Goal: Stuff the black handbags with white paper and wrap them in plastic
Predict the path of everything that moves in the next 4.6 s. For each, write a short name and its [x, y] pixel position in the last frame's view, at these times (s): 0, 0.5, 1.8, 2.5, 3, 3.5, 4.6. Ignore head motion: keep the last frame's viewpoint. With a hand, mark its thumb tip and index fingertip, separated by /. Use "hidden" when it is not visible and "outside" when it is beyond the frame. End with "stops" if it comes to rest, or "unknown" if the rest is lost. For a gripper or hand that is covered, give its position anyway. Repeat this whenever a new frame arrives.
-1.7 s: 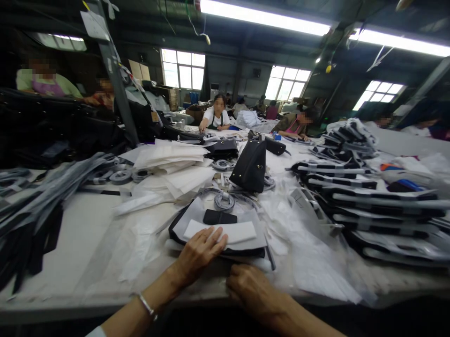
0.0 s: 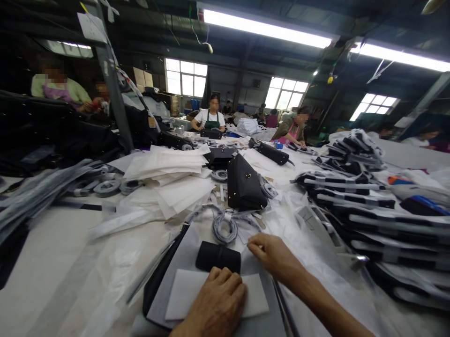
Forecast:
translucent wrapping strip: [245, 253] [236, 243] [239, 240] [236, 226] [236, 239] hidden [237, 221]
right hand: [251, 248]/[249, 260] [237, 247]/[239, 245] [238, 249]/[248, 242] [233, 236]/[240, 232] [242, 247]/[236, 241] unknown

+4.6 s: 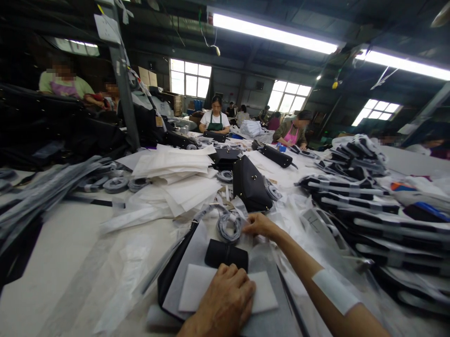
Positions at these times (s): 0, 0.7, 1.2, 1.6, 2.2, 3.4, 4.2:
translucent wrapping strip: [243, 221] [252, 270] [245, 319] [251, 306] [253, 296] [254, 294] [255, 292]
left hand: [251, 298]/[252, 292] [243, 290]/[246, 270] [244, 293]/[256, 293] [244, 294]/[259, 289] [244, 294]/[252, 295] [255, 320]/[253, 325] outside/[255, 336]
right hand: [240, 233]/[247, 230] [248, 280]/[246, 283] outside outside outside/[250, 315] [257, 328]/[258, 309] outside

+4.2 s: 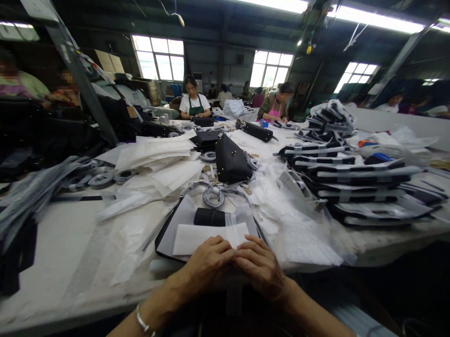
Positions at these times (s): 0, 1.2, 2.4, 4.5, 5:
translucent wrapping strip: [233, 236] [236, 252] [234, 229] hidden hidden
left hand: [233, 266]/[235, 264] [230, 264]/[233, 267] [238, 261]/[238, 245] unknown
right hand: [241, 262]/[233, 265] [238, 282]/[228, 282] [232, 237]/[235, 236] [310, 189]/[318, 198] [324, 196]/[327, 198]

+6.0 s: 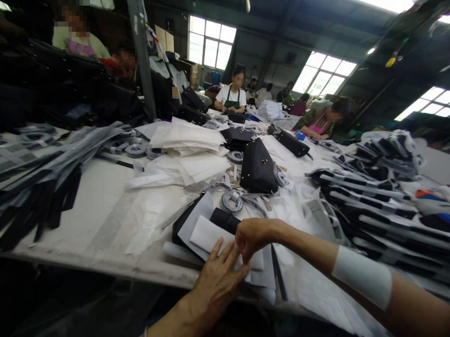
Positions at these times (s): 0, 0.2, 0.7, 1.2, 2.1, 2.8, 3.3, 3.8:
translucent wrapping strip: [241, 256] [241, 257] [244, 250] [244, 234] [249, 235] [253, 245] [254, 244] [254, 249]
left hand: [243, 282]/[251, 262] [239, 277]/[253, 261] [237, 272]/[252, 261] [242, 282]/[252, 262] [212, 252]/[220, 240] [202, 248]/[208, 249] [196, 260]/[200, 255] [192, 277]/[201, 268]
right hand: [247, 265]/[244, 258] [245, 259]/[241, 255] [237, 248]/[239, 236] [236, 289]/[235, 245] [243, 281]/[244, 231] [221, 263]/[217, 243] [216, 263]/[216, 242] [213, 269]/[213, 250]

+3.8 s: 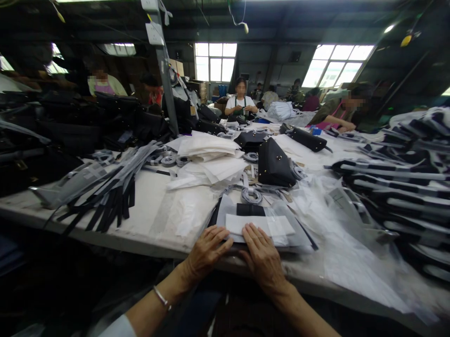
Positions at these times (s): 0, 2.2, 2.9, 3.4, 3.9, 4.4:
folded black handbag with white padding: [257, 225] hidden [253, 220] [253, 217] [247, 194] [236, 183]
translucent wrapping strip: [277, 227] hidden [275, 224] [276, 222] [255, 190] [240, 180]
translucent wrapping strip: hidden hidden hidden [312, 241] [247, 225] [247, 215]
right hand: [244, 246]/[242, 230] [301, 202]/[296, 199] [334, 198]/[329, 195] [324, 250]/[315, 237] [250, 241]/[244, 229] [259, 209]/[262, 202]

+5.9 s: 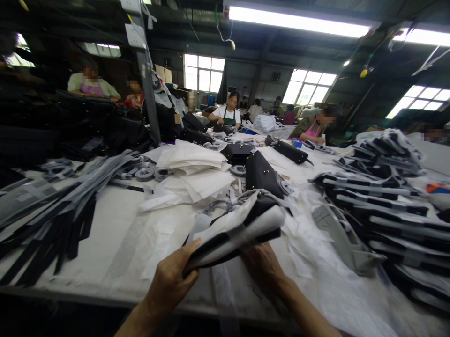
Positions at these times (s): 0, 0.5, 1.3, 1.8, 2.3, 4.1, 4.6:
folded black handbag with white padding: [236, 232] [233, 267] [233, 276] [236, 277] [244, 267] hidden hidden
translucent wrapping strip: [240, 236] [258, 275] [266, 287] [268, 289] [280, 277] hidden hidden
translucent wrapping strip: [224, 292] [232, 263] [241, 230] [237, 226] [231, 219] hidden hidden
left hand: [188, 264]/[200, 243] [192, 290]/[212, 273] [197, 307]/[213, 290] [203, 306]/[218, 287] [220, 292]/[232, 272] unknown
right hand: [245, 252]/[240, 244] [272, 228]/[275, 227] [250, 251]/[248, 253] unknown

